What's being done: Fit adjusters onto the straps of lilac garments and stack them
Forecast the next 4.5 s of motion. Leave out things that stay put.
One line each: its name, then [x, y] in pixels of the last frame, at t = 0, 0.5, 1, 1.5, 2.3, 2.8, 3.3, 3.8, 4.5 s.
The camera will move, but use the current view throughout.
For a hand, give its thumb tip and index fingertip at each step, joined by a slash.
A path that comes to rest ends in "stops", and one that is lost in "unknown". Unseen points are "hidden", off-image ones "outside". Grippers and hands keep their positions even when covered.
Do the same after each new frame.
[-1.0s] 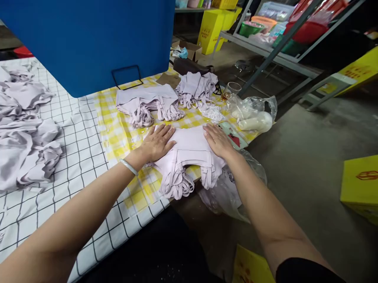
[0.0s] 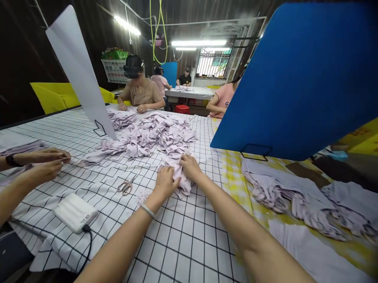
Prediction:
lilac strappy garment: [177, 171] [222, 151] [222, 280] outside outside [221, 264] outside [210, 256] [206, 271]
left hand: [175, 175]/[175, 171] [179, 150]/[185, 142] [182, 232]/[189, 232] [166, 282]/outside outside [179, 258]/[176, 261] unknown
right hand: [183, 164]/[178, 164] [282, 140]/[279, 129] [272, 270]/[263, 261] [293, 279]/[283, 270] unknown

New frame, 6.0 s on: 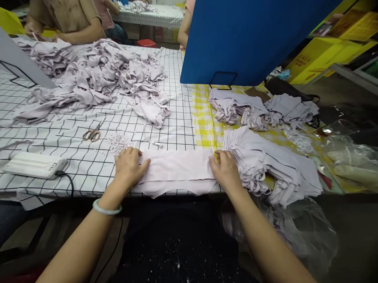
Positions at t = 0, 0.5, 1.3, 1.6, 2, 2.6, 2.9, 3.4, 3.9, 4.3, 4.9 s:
lilac strappy garment: [176, 171] [177, 171] [170, 173] [179, 164] [181, 166] [177, 163] [178, 163] [179, 165] stops
left hand: [145, 159]/[142, 159] [141, 163]/[141, 165] [133, 162]/[133, 163] [142, 150]/[143, 142] [163, 170]/[162, 152] [194, 182]/[204, 177] [199, 192]/[208, 190] [171, 212]/[183, 205] [174, 217]/[177, 216] [173, 212]/[174, 215] [180, 213]/[183, 213]
right hand: [212, 160]/[213, 157] [206, 157]/[211, 157] [198, 156]/[204, 160] [208, 144]/[213, 141] [200, 156]/[204, 143] [205, 201]/[204, 197] [211, 206]/[209, 202] [205, 218]/[200, 215] [214, 205]/[208, 206] [177, 221]/[171, 208] [186, 213]/[184, 214]

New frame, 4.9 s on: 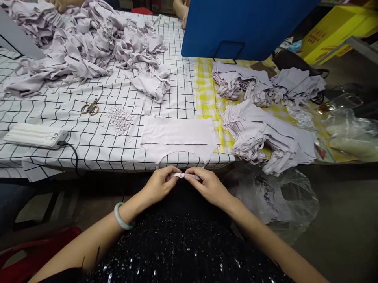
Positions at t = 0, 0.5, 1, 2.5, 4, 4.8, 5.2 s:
lilac strappy garment: [180, 138] [180, 137] [179, 137] [180, 138] [178, 138] [176, 131] [178, 134]
left hand: [180, 177]/[183, 177] [183, 172]/[182, 176] [184, 170]/[183, 181] [185, 163]/[185, 173] [210, 165]/[213, 165] [203, 145]/[206, 141] [202, 156]/[199, 160]
right hand: [185, 177]/[184, 178] [188, 172]/[183, 173] [188, 170]/[185, 170] [192, 171]/[185, 172] [237, 198]/[228, 189] [213, 137]/[209, 149] [202, 160]/[202, 171]

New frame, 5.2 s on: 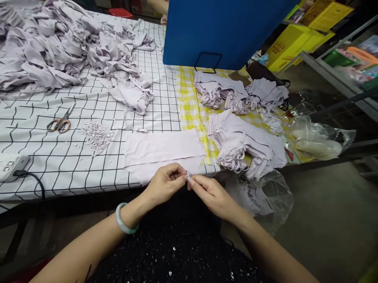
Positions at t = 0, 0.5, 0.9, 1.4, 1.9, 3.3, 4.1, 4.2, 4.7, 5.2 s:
lilac strappy garment: [164, 153] [160, 148] [159, 147] [159, 146] [160, 146] [169, 155] [164, 158] [162, 158] [158, 157] [155, 154]
left hand: [189, 176]/[187, 180] [179, 158]/[184, 157] [180, 151]/[183, 154] [181, 150]/[182, 153] [181, 151]/[183, 153] [174, 149]/[174, 134] [143, 214]/[150, 216] [131, 209]/[141, 206] [147, 185]/[153, 187] [136, 181]/[141, 174]
right hand: [189, 180]/[190, 190] [189, 159]/[191, 165] [187, 152]/[186, 156] [188, 149]/[187, 153] [188, 149]/[186, 153] [187, 146]/[187, 131] [146, 191]/[131, 188] [140, 202]/[130, 204] [147, 149]/[147, 153] [141, 150]/[140, 153]

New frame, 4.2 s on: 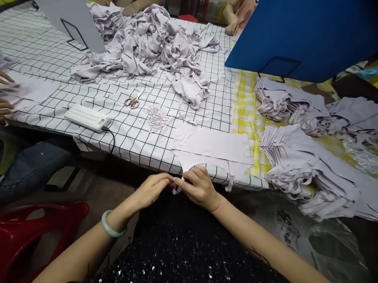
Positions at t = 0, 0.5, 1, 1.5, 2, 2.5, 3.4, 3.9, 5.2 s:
lilac strappy garment: [211, 148] [210, 139] [216, 127] [213, 140] [214, 134] [213, 127] [214, 126] [213, 126] [216, 138]
left hand: [173, 182]/[180, 184] [192, 168]/[194, 172] [188, 159]/[189, 156] [191, 165]/[189, 169] [193, 147]/[196, 150] [195, 144]/[195, 147] [195, 145]/[196, 149] [195, 146]/[196, 148] [188, 151]/[196, 138]
right hand: [180, 181]/[171, 178] [203, 134]/[198, 139] [205, 132]/[198, 136] [193, 167]/[190, 177] [202, 152]/[199, 156] [203, 146]/[198, 149] [203, 146]/[200, 149] [203, 146]/[200, 149] [201, 179]/[195, 179]

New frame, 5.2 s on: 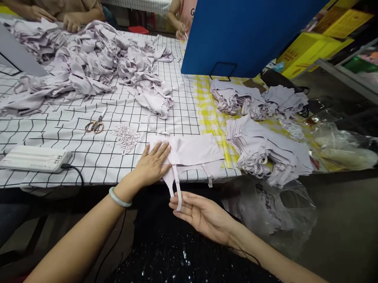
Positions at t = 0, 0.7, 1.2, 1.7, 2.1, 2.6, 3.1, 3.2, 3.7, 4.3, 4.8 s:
lilac strappy garment: [186, 154] [185, 153] [188, 149] [253, 160] [306, 130] [279, 135] [274, 136] stops
lilac strappy garment: [155, 100] [155, 100] [155, 100] [155, 100] [155, 100] [155, 100] [155, 100] [155, 100] [158, 82] [201, 143] [211, 136]
left hand: [168, 164]/[172, 149] [155, 145]/[152, 142] [154, 144]/[153, 142] unknown
right hand: [185, 194]/[180, 194] [215, 138]/[216, 137] [209, 140]/[213, 141] [358, 160]/[345, 153] [357, 134]/[345, 137] [304, 139]/[303, 133] [251, 116]/[245, 111] [214, 112]/[208, 110] [158, 18]/[164, 43] [213, 136]/[214, 135] [217, 109]/[218, 113]

